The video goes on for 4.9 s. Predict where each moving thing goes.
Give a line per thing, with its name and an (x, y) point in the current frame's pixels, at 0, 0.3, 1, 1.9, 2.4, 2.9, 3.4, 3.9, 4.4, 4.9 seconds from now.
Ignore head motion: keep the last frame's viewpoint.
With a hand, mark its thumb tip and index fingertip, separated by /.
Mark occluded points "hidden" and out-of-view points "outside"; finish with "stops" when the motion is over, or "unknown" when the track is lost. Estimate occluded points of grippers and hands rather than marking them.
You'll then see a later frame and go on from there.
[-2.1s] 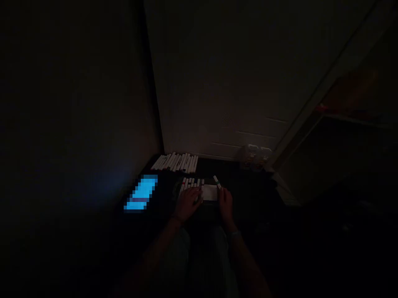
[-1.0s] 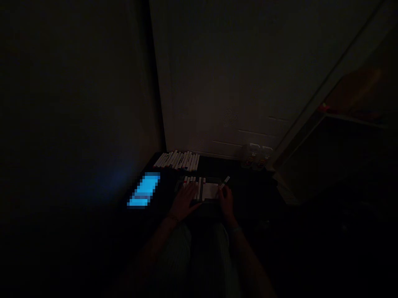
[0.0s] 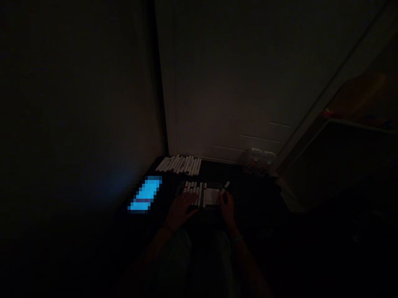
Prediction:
white marker pen: (223, 190) (222, 192) (221, 193) (211, 194) (211, 195) (211, 196) (209, 196) (209, 196) (207, 197) (211, 194)
left hand: (196, 211)/(199, 198) (197, 211)/(201, 200) (210, 214)/(212, 200) (209, 212)/(208, 195) (208, 210)/(209, 198) (209, 210)/(209, 197) (209, 211)/(209, 196) (209, 211)/(208, 195) (209, 211)/(209, 197) (209, 211)/(207, 194)
right hand: (221, 197)/(221, 195) (221, 197)/(221, 195) (221, 197)/(221, 195) (209, 196)/(211, 193) unknown

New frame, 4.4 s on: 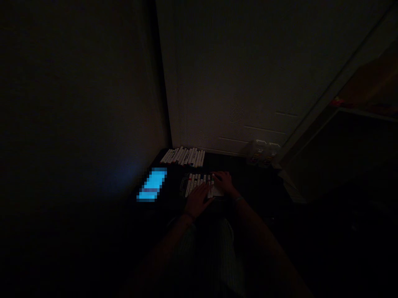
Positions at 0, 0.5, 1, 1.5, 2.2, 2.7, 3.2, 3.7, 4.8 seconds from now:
right hand: (214, 177)/(212, 173) (221, 170)/(218, 168) (217, 172)/(214, 171) (213, 174)/(211, 173) stops

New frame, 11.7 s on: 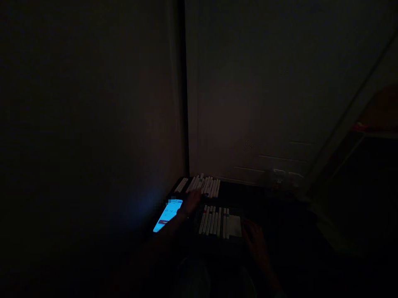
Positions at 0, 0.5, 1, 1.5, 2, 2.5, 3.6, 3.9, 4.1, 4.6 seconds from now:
white marker pen: hidden (250, 230) (251, 233) (249, 230) (244, 224) (242, 228) (241, 224) stops
right hand: (245, 230)/(243, 222) (259, 226)/(251, 223) (260, 224)/(254, 223) (264, 222)/(258, 226) (256, 219)/(252, 224) (254, 219)/(251, 225) (252, 214)/(247, 223) (250, 214)/(245, 217) (248, 216)/(244, 215) unknown

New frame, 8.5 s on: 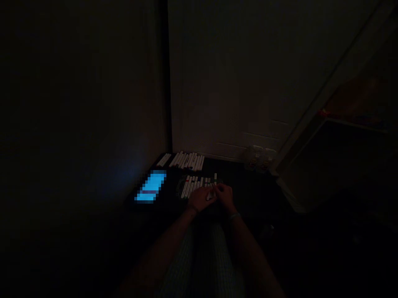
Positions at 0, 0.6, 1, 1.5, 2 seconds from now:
left hand: (216, 198)/(214, 193) (214, 194)/(212, 193) stops
right hand: (214, 185)/(214, 189) (217, 184)/(216, 187) (221, 181)/(218, 182) (223, 181)/(219, 182) (226, 180)/(220, 181)

